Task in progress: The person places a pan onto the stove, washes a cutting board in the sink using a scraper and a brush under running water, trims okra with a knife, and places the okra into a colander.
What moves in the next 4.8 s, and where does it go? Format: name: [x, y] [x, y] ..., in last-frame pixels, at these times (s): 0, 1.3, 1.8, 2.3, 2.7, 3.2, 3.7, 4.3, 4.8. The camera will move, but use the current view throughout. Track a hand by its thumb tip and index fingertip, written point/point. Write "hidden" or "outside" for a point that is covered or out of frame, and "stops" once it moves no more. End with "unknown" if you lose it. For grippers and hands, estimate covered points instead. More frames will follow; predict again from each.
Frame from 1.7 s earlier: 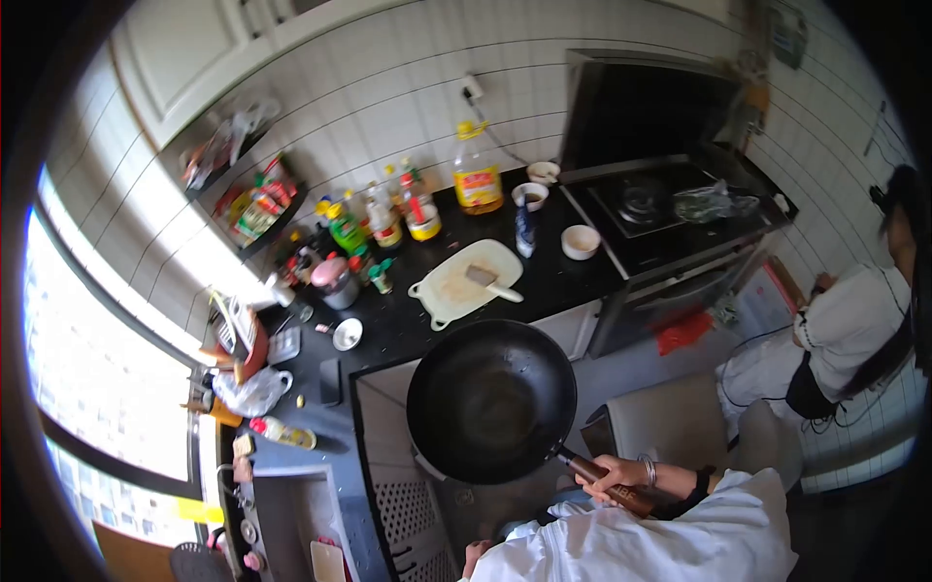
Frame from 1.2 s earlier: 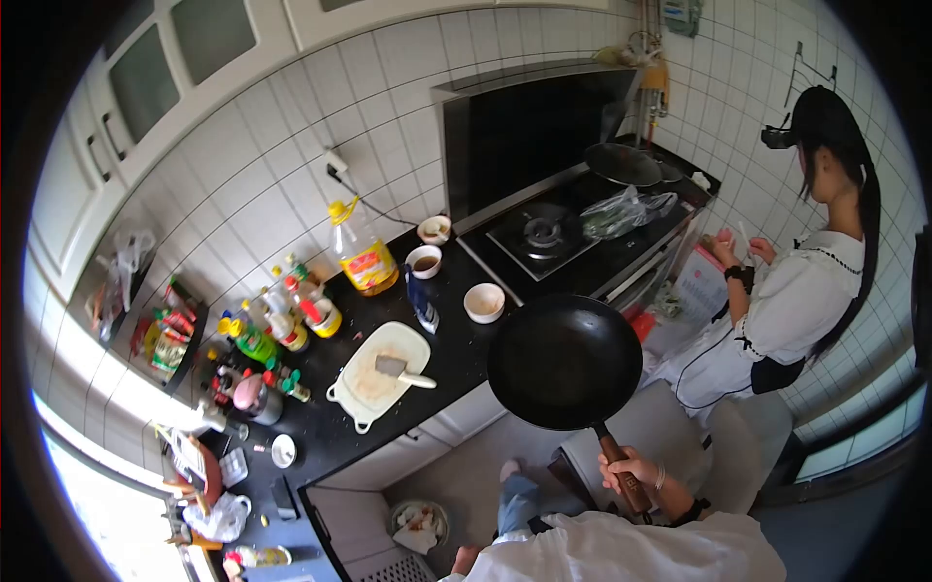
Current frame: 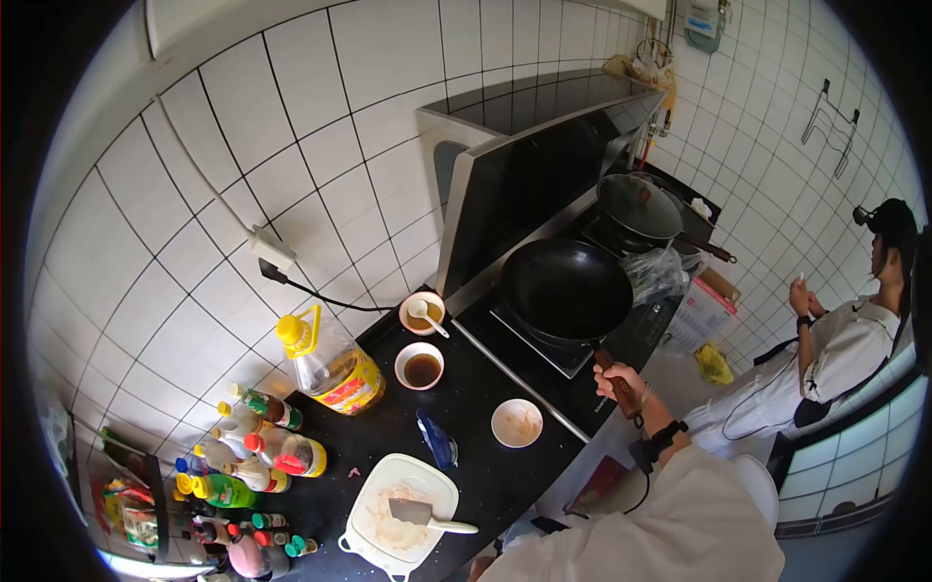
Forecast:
left hand: [496, 532]/[497, 533] [519, 580]/[519, 578] outside outside outside unknown
right hand: [607, 371]/[599, 372] [642, 507]/[648, 509] [632, 558]/[638, 558] outside outside outside outside outside outside

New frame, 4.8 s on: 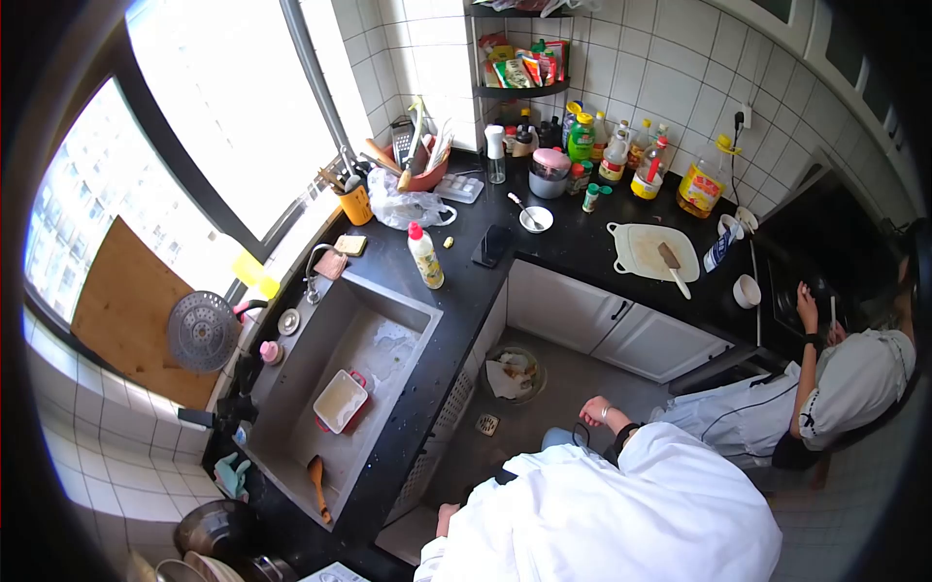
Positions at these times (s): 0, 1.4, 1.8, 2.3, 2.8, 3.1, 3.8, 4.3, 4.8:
white plastic cutting board: [654, 252] [653, 254] [641, 252] [470, 366] [342, 474] [324, 484] [308, 479] [306, 478] [305, 471]
small cleaver with white handle: [673, 266] [671, 260] [667, 239] [508, 256] [336, 379] [295, 392] hidden hidden hidden
left hand: [461, 508]/[463, 512] [617, 256]/[615, 255] [624, 258]/[625, 257] [468, 441]/[466, 432] [388, 516]/[372, 506] [362, 509]/[351, 504] [334, 503]/[325, 499] [330, 507]/[320, 499] [325, 504]/[316, 494]
right hand: [584, 410]/[581, 417] [678, 277]/[684, 269] [675, 254]/[676, 250] [540, 271]/[540, 269] [352, 380]/[352, 383] [299, 385]/[306, 381] [245, 398]/[248, 393] [234, 397]/[237, 389] [218, 398]/[222, 392]

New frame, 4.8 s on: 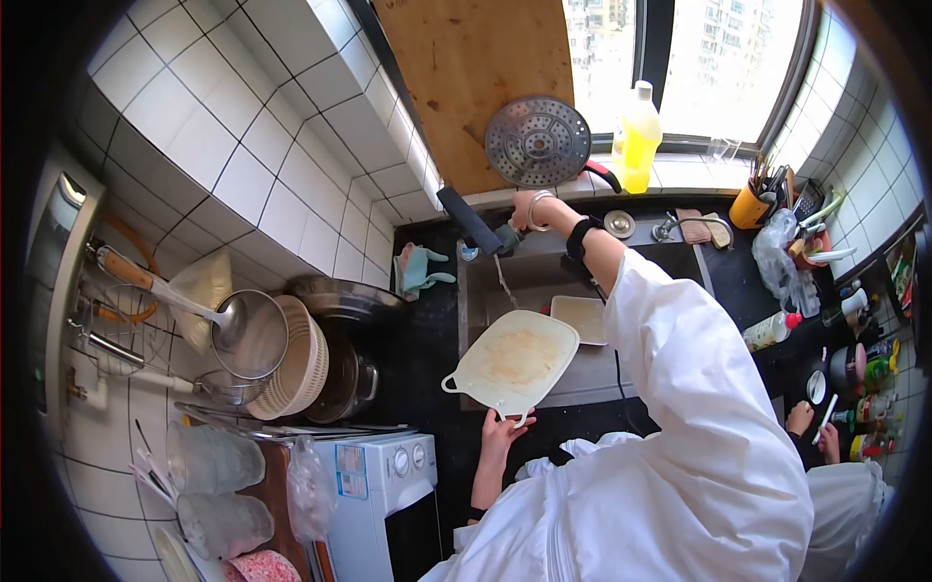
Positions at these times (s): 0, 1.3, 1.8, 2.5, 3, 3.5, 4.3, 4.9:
white plastic cutting board: [514, 361] [521, 314] [524, 318] [518, 322] [514, 329] [517, 331] [526, 339] [511, 345]
small cleaver with white handle: hidden [526, 339] [544, 310] [539, 310] [525, 316] [528, 321] [573, 337] [606, 324]
left hand: [515, 422]/[512, 400] [527, 380]/[521, 357] [529, 385]/[523, 360] [527, 389]/[519, 367] [525, 392]/[517, 373] [525, 398]/[517, 373] [521, 391]/[516, 370] [512, 394]/[501, 371]
right hand: [517, 227]/[524, 224] [559, 366]/[541, 347] [569, 336]/[556, 317] [565, 338]/[549, 319] [553, 340]/[534, 325] [557, 326]/[545, 333] [605, 343]/[614, 355] [624, 334]/[628, 356]

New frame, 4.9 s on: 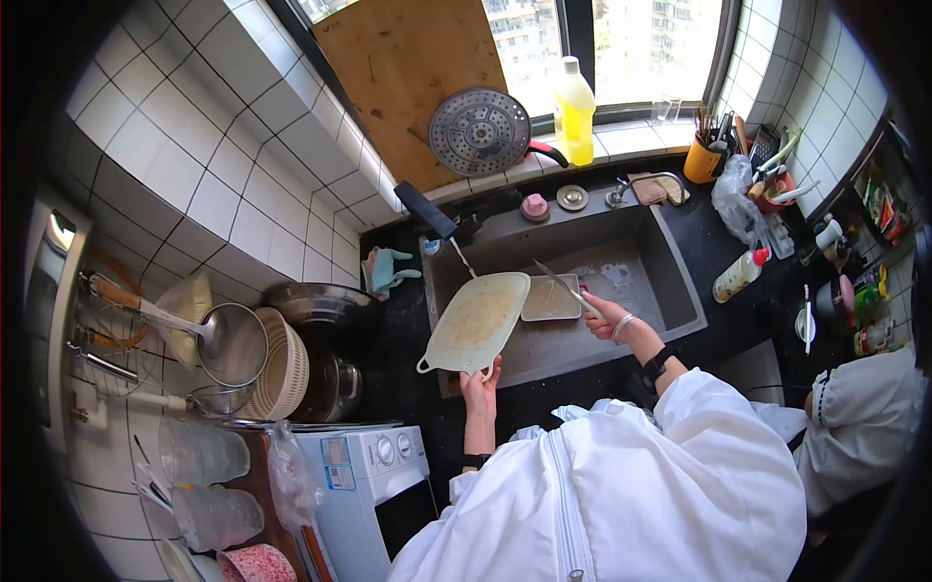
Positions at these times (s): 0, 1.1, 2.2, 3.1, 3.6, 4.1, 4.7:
white plastic cutting board: [476, 323] [479, 311] [481, 313] [473, 306] [491, 315] [490, 304] [482, 296]
small cleaver with white handle: [565, 288] [518, 279] [503, 301] [515, 280] [487, 329] [483, 321] [480, 312]
left hand: [484, 370]/[471, 351] [494, 370]/[480, 347] [492, 367]/[479, 345] [491, 370]/[474, 344] [501, 358]/[489, 339] [501, 352]/[488, 330] [493, 344]/[480, 321]
right hand: [585, 296]/[592, 316] [539, 298]/[541, 290] [523, 317]/[528, 307] [540, 302]/[546, 298] [515, 350]/[524, 340] [516, 342]/[525, 331] [513, 331]/[523, 320]

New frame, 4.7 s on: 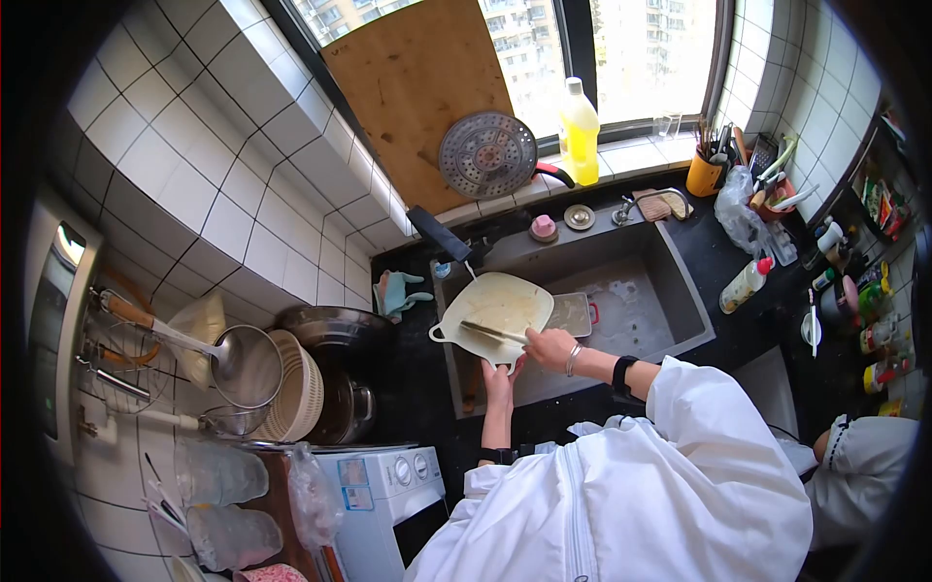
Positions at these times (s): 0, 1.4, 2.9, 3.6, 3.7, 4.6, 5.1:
white plastic cutting board: [495, 317] [493, 362] [509, 388] [512, 379] stops
small cleaver with white handle: [494, 333] [576, 307] [570, 325] stops
round pink dish brush: [543, 227] [543, 227] [525, 368] [526, 362] [525, 363] [529, 356] [514, 353]
left hand: [508, 364]/[494, 342] [490, 396]/[487, 384] [511, 408]/[515, 407] [520, 516]/[526, 518] [527, 536]/[533, 540] [525, 519]/[528, 524] [528, 398]/[519, 390]
right hand: [527, 351]/[536, 340] [584, 316]/[589, 332] [528, 372]/[524, 361] [524, 356]/[526, 352] [522, 357]/[525, 353] [526, 353]/[530, 347] [512, 351]/[512, 347]

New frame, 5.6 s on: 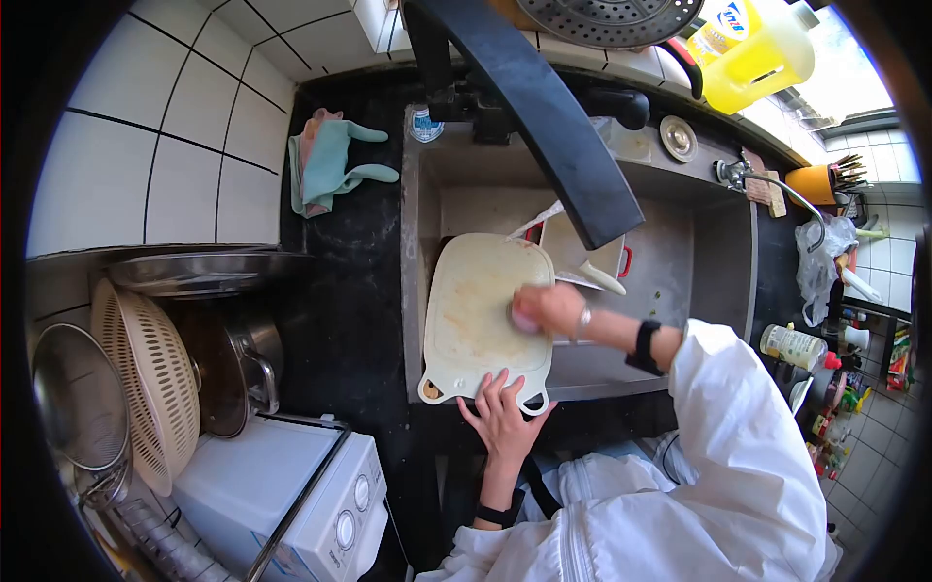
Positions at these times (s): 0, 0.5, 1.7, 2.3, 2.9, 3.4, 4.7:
white plastic cutting board: [488, 316] [488, 314] [489, 317] [490, 317] [490, 313] [512, 314] [491, 313]
round pink dish brush: [524, 316] [531, 274] [515, 349] [463, 321] [464, 360] [510, 315] [534, 293]
right hand: [524, 312]/[523, 306] [529, 266]/[530, 262] [525, 351]/[515, 336] [463, 318]/[455, 306] [469, 360]/[459, 347] [515, 315]/[510, 297] [533, 288]/[531, 282]

